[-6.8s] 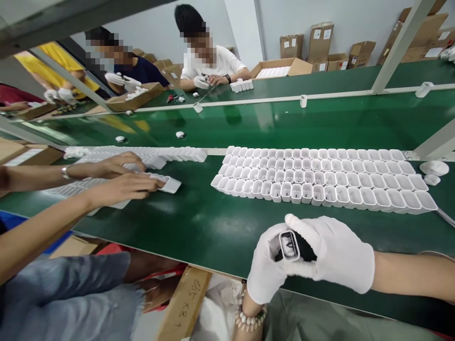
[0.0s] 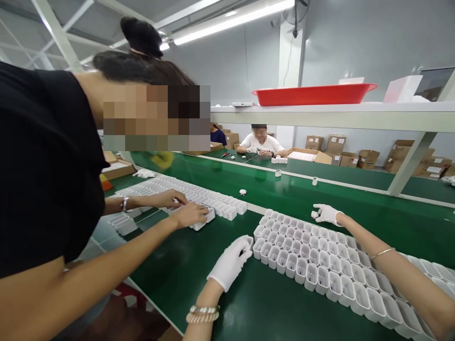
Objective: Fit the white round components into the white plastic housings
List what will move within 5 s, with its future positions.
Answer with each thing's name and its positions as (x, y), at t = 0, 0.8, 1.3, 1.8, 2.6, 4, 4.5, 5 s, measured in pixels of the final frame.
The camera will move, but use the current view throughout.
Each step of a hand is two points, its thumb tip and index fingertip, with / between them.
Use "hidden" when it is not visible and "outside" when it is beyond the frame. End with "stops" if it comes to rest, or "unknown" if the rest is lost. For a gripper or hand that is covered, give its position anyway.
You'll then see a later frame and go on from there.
white plastic housing: (247, 243) (300, 289) (328, 310) (327, 304) (330, 304) (350, 287) (336, 231) (346, 233)
white round component: (315, 214) (338, 224) (355, 312) (349, 307) (347, 306) hidden hidden hidden
left hand: (250, 252)/(246, 257) (311, 299)/(296, 267) (338, 323)/(328, 286) (337, 319)/(325, 279) (341, 323)/(327, 280) (337, 309)/(321, 255) (256, 240)/(259, 234) (256, 234)/(251, 242)
right hand: (313, 211)/(313, 209) (340, 228)/(333, 213) (354, 329)/(339, 293) (353, 326)/(339, 307) (351, 327)/(338, 313) (337, 279)/(351, 301) (334, 222)/(332, 227) (335, 208)/(338, 203)

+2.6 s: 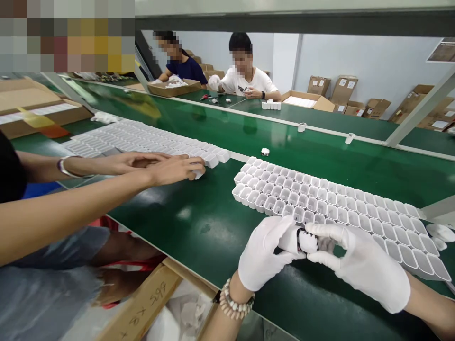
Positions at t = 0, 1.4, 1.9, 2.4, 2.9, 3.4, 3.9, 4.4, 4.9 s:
white plastic housing: (290, 240) (313, 227) (317, 175) (326, 175) (341, 176) (363, 177) stops
white plastic housing: hidden hidden (238, 178) (231, 178) (233, 190) (286, 244) (288, 250) stops
white round component: (265, 151) (265, 151) (265, 151) (265, 151) (315, 166) (313, 225) (306, 251) (304, 250) (303, 249)
left hand: (302, 250)/(295, 219) (300, 241)/(295, 197) (235, 185)/(239, 180) (234, 180)/(229, 186) (238, 185)/(235, 177) (287, 249)/(287, 226) (295, 256)/(294, 232) stops
right hand: (311, 253)/(302, 243) (305, 218)/(315, 236) (317, 166)/(314, 173) (324, 155)/(328, 151) (313, 157)/(311, 156) (315, 230)/(310, 206) (311, 262)/(301, 236) (309, 258)/(301, 251) (310, 258)/(309, 259)

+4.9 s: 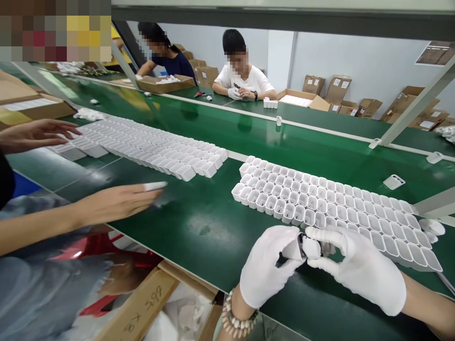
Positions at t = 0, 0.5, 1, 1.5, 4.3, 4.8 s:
white plastic housing: (294, 248) (293, 248) (305, 249) (307, 275) outside outside
left hand: (299, 255)/(300, 232) (298, 255)/(297, 233) (298, 257)/(300, 234) (302, 273)/(301, 268) (267, 223)/(268, 215) (196, 181)/(200, 186)
right hand: (314, 255)/(314, 257) (302, 266)/(293, 232) (301, 256)/(307, 256) (312, 282)/(316, 281) unknown

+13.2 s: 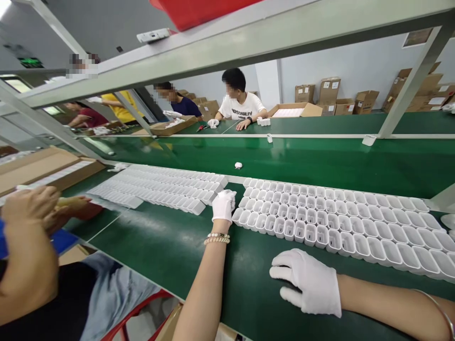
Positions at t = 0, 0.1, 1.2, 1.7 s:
white plastic housing: hidden (229, 196) (217, 192) hidden
right hand: (283, 289)/(272, 281) (282, 299)/(270, 282) (285, 330)/(264, 278) unknown

